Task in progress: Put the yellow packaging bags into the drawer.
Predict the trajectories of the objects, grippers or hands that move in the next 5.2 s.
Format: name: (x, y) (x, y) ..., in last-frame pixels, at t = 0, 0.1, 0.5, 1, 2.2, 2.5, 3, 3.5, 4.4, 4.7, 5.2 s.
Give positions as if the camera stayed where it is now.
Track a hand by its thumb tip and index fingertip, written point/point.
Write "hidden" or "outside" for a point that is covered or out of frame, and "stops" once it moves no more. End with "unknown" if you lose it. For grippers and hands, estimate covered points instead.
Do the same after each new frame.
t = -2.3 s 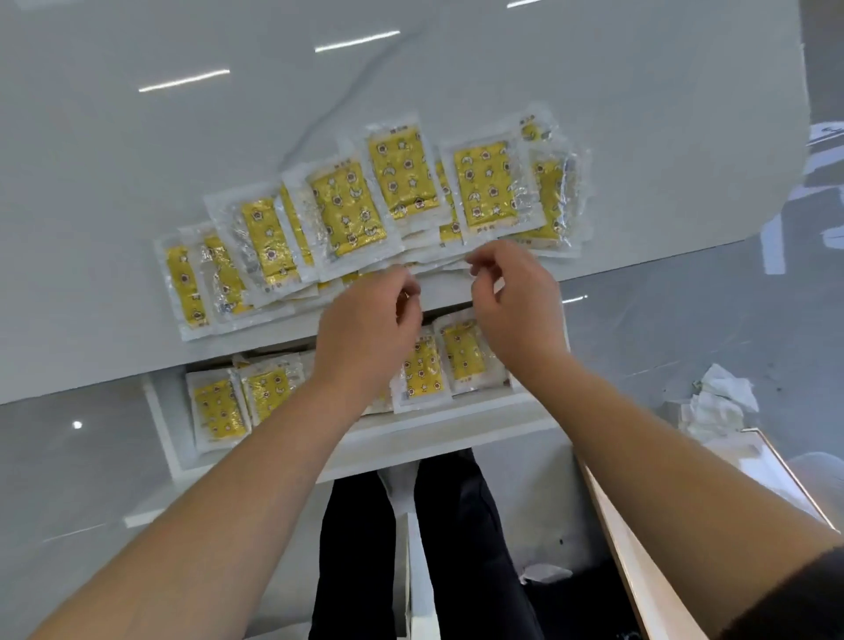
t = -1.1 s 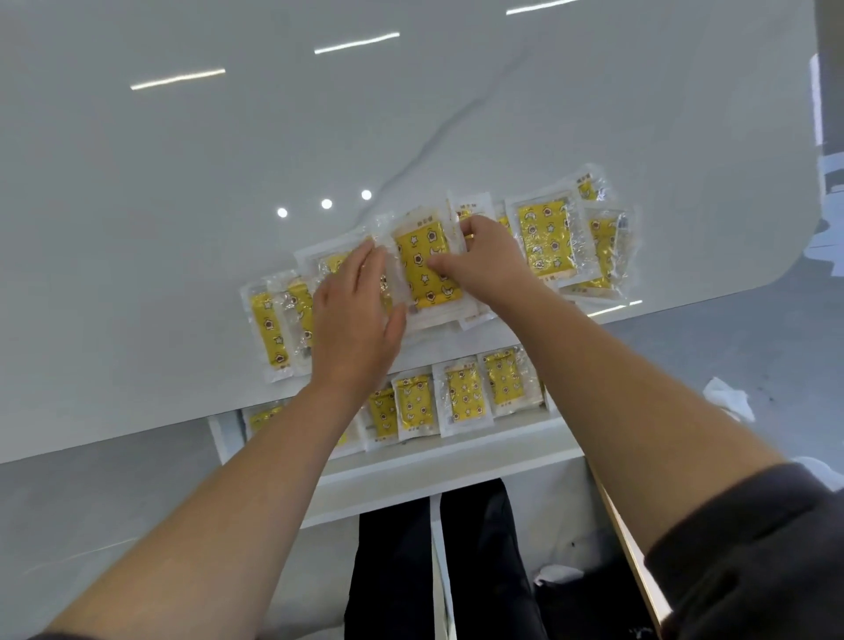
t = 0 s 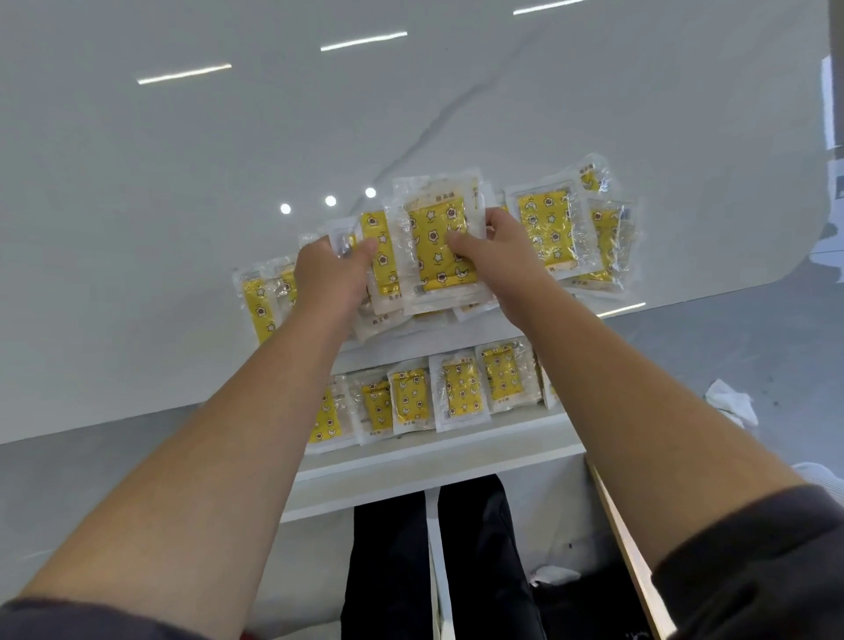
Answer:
bunch of yellow packets: (442, 244) (444, 262) (425, 453) (365, 413) hidden hidden hidden hidden hidden hidden hidden
bunch of yellow packets: (373, 260) (369, 279) (331, 453) (303, 425) hidden hidden hidden hidden hidden hidden hidden
bunch of yellow packets: hidden hidden (460, 228) (460, 228) (460, 228) (460, 228) (459, 221) (472, 239) (644, 218) (657, 220) (657, 255)
bunch of yellow packets: (549, 227) (549, 227) (549, 227) (549, 227) (549, 227) (549, 227) (549, 227) (549, 227) (571, 225) (595, 263) (587, 301)
left hand: (371, 235)/(359, 247) (355, 258)/(342, 269) (325, 430)/(314, 438) (300, 410)/(279, 407) (384, 349)/(385, 364) (491, 260)/(452, 215) (469, 251)/(471, 230) (430, 272)/(457, 236) (576, 243)/(549, 181) (608, 244)/(587, 195) (606, 252)/(595, 239)
right hand: (443, 233)/(457, 232) (444, 255)/(456, 243) (421, 442)/(417, 428) (362, 404)/(408, 373) (490, 343)/(486, 346) (596, 243)/(604, 224) (523, 229)/(514, 214) (471, 230)/(482, 235) (642, 223)/(644, 217) (653, 221)/(654, 215) (662, 264)/(639, 254)

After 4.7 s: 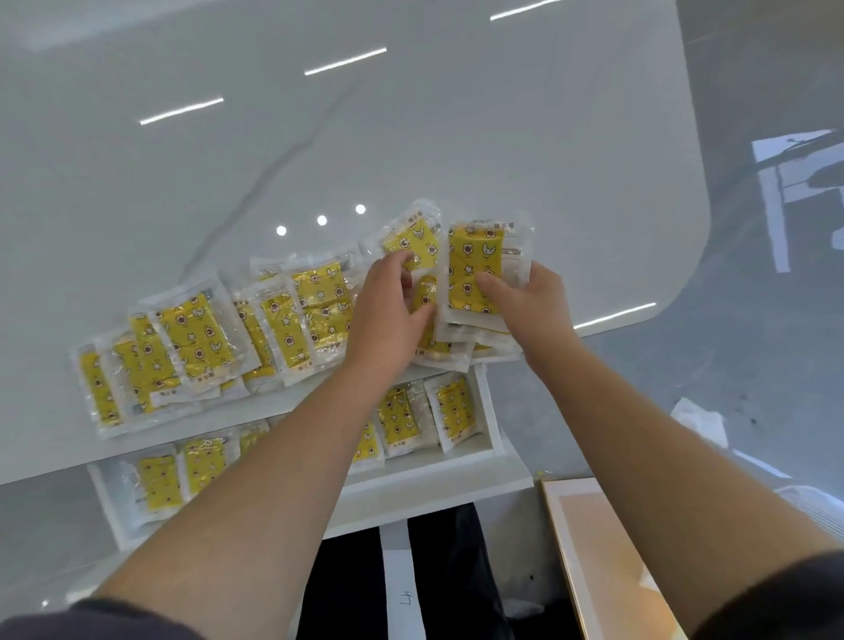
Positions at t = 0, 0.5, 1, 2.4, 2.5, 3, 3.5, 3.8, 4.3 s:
bunch of yellow packets: (480, 271) (477, 309) (350, 444) (258, 457) (261, 458) (288, 456) (347, 438) (347, 438) (303, 443)
bunch of yellow packets: (429, 317) (417, 358) (281, 501) (220, 468) (222, 468) (232, 465) (236, 466) (244, 466) (270, 461)
left hand: (437, 297)/(413, 247) (427, 308)/(424, 293) (273, 450)/(276, 475) (219, 440)/(217, 405) (204, 440)/(202, 414) (213, 456)/(223, 430) (278, 451)/(287, 428) (295, 465)/(309, 461) (251, 457)/(266, 408)
right hand: (475, 273)/(476, 267) (476, 321)/(467, 307) (350, 454)/(340, 436) (284, 448)/(286, 419) (290, 448)/(289, 420) (322, 441)/(320, 433) (388, 427)/(377, 416) (366, 423)/(353, 424) (312, 457)/(309, 444)

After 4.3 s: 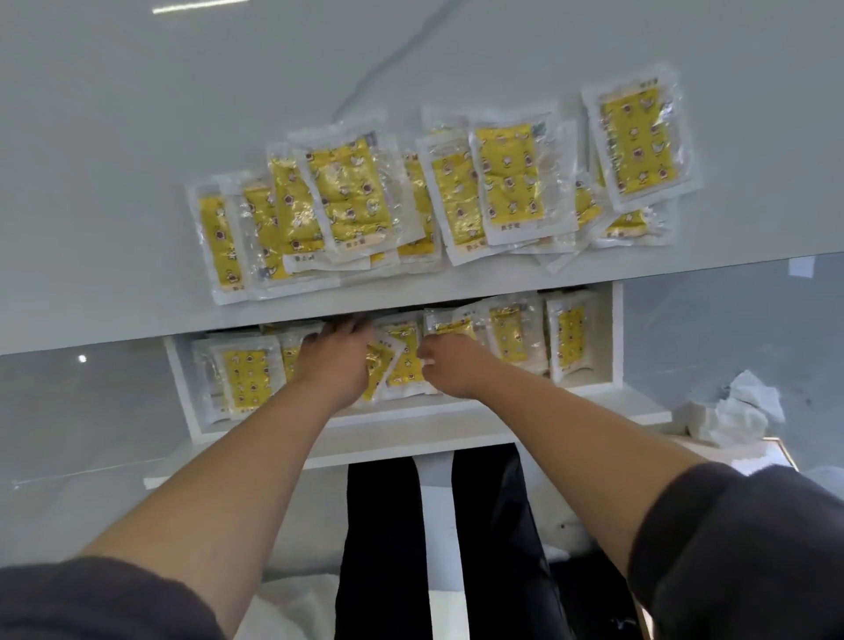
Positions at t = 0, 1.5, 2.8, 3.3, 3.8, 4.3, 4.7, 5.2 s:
bunch of yellow packets: (640, 139) (640, 139) (684, 113) (634, 162) (579, 351) (504, 324) (518, 323) (516, 319)
bunch of yellow packets: (458, 197) (458, 197) (457, 178) (467, 174) (467, 378) (441, 342) (426, 352) (439, 357)
left hand: (356, 357)/(371, 308) (369, 367)/(375, 343) (526, 193)/(417, 154) (527, 173)/(444, 119) (466, 385)/(439, 385) (438, 361)/(404, 332) (405, 374)/(391, 350) (426, 391)/(398, 358)
right hand: (428, 365)/(416, 353) (428, 352)/(413, 322) (711, 124)/(728, 130) (656, 186)/(675, 160) (595, 366)/(587, 355) (530, 335)/(537, 352) (562, 336)/(556, 334) (559, 333)/(552, 331)

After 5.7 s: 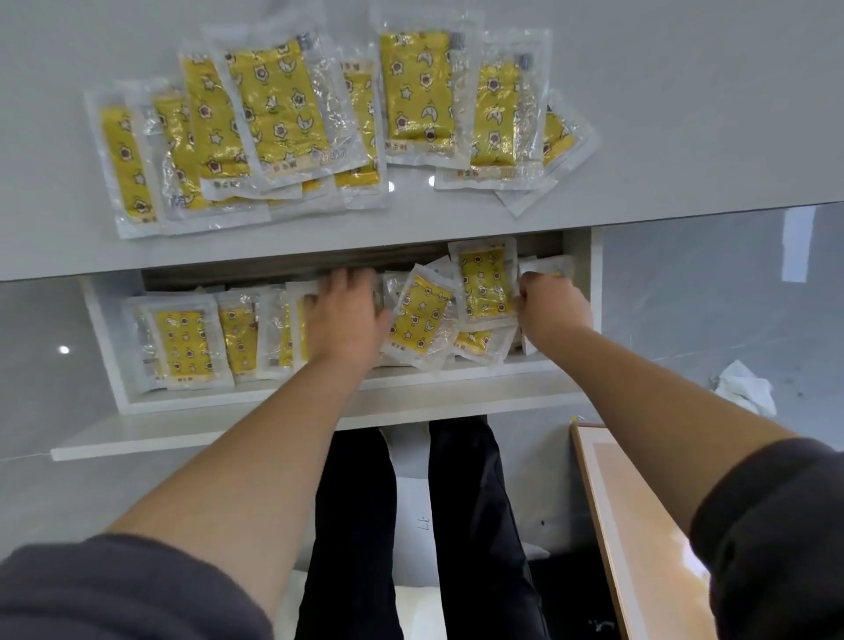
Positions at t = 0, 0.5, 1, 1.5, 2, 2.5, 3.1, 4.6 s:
bunch of yellow packets: (484, 282) (490, 286) (483, 281) (491, 294) (542, 305) (544, 290) (542, 305) (542, 305)
bunch of yellow packets: (415, 314) (391, 319) (404, 328) hidden hidden hidden hidden hidden
bunch of yellow packets: (496, 113) (496, 113) (496, 113) (496, 113) (496, 113) (496, 113) (496, 113) (472, 111)
yellow packet in clear wrapper: (280, 107) (280, 107) (280, 107) (280, 107) (280, 107) (280, 107) (280, 107) (312, 66)
left hand: (384, 306)/(368, 273) (339, 304)/(343, 296) (410, 295)/(433, 268) (482, 248)/(481, 250) (484, 298)/(503, 280) (461, 315)/(482, 272) (437, 158)/(433, 101) (317, 55)/(276, 76)
right hand: (535, 297)/(527, 299) (531, 310)/(525, 321) (531, 286)/(522, 279) (510, 290)/(515, 280) (587, 314)/(590, 288) (529, 316)/(532, 286) (524, 120)/(574, 72) (478, 101)/(490, 97)

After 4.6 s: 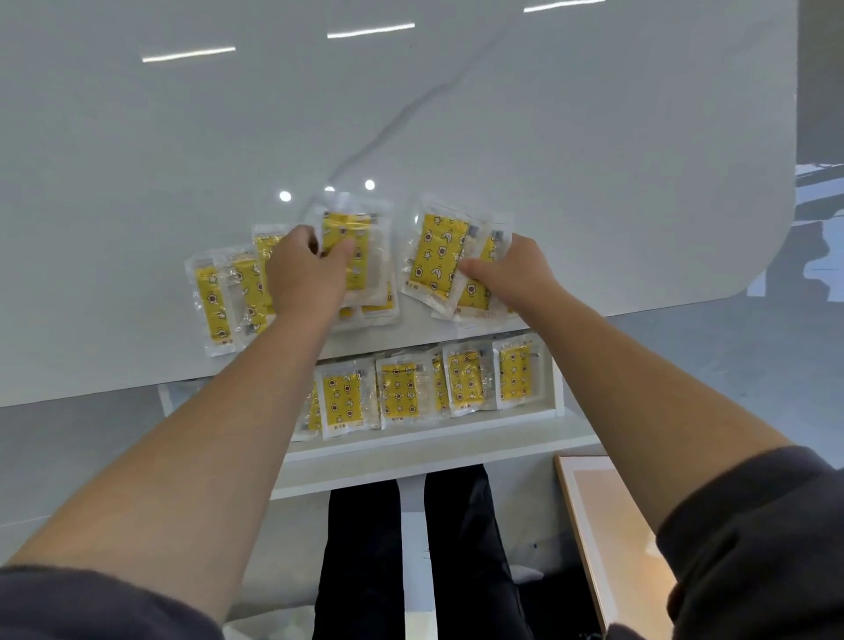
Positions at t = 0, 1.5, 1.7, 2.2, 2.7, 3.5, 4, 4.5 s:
bunch of yellow packets: (455, 260) (440, 379) (451, 377) (369, 395) (302, 412) (340, 400) hidden hidden
yellow packet in clear wrapper: (350, 251) (380, 391) (372, 399) (257, 405) (232, 415) stops
yellow packet in clear wrapper: (270, 251) (270, 251) (270, 251) (270, 251) (270, 251) (270, 251) (270, 251) (289, 269)
left hand: (351, 239)/(327, 261) (379, 382)/(368, 377) (371, 391)/(362, 394) (241, 405)/(245, 404) (215, 429)/(193, 419) (318, 388)/(331, 359) (283, 367)/(279, 354) (298, 288)/(213, 279)
right hand: (459, 258)/(466, 253) (463, 366)/(461, 370) (479, 373)/(474, 360) (392, 370)/(384, 382) (330, 398)/(328, 411) (382, 370)/(368, 368) (390, 360)/(375, 348) (351, 277)/(391, 238)

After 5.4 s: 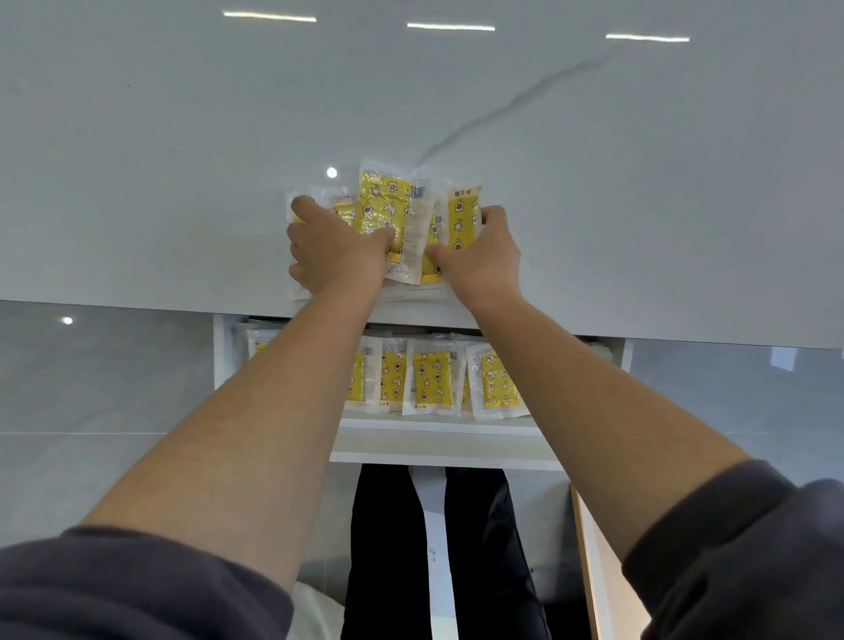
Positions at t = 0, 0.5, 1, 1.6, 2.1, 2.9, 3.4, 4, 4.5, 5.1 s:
yellow packet in clear wrapper: (388, 218) (390, 228) (385, 225) (367, 314) (377, 358) (484, 373) (498, 379) (504, 386) hidden hidden
bunch of yellow packets: (458, 231) (447, 255) (440, 269) (455, 340) (449, 372) (539, 376) (554, 380) hidden hidden hidden
yellow packet in clear wrapper: (311, 234) (311, 234) (311, 234) (311, 234) (311, 234) (311, 234) (311, 234) (311, 234) (340, 225) (452, 347)
yellow packet in clear wrapper: hidden hidden (438, 227) (438, 227) (438, 227) (438, 227) (438, 227) (438, 227) (432, 227) (527, 321)
left hand: (387, 224)/(315, 203) (393, 233)/(352, 225) (394, 232)/(342, 205) (384, 339)/(385, 318) (383, 373)/(379, 363) (475, 384)/(472, 391) (498, 389)/(468, 403) (413, 280)/(401, 288) (341, 242)/(308, 191) (439, 339)/(433, 347)
right hand: (430, 243)/(462, 218) (421, 268)/(432, 246) (424, 286)/(426, 258) (453, 362)/(444, 337) (442, 382)/(473, 360) (544, 382)/(548, 392) (572, 378)/(586, 400) (490, 288)/(497, 296) (431, 230)/(478, 183) (530, 318)/(554, 326)

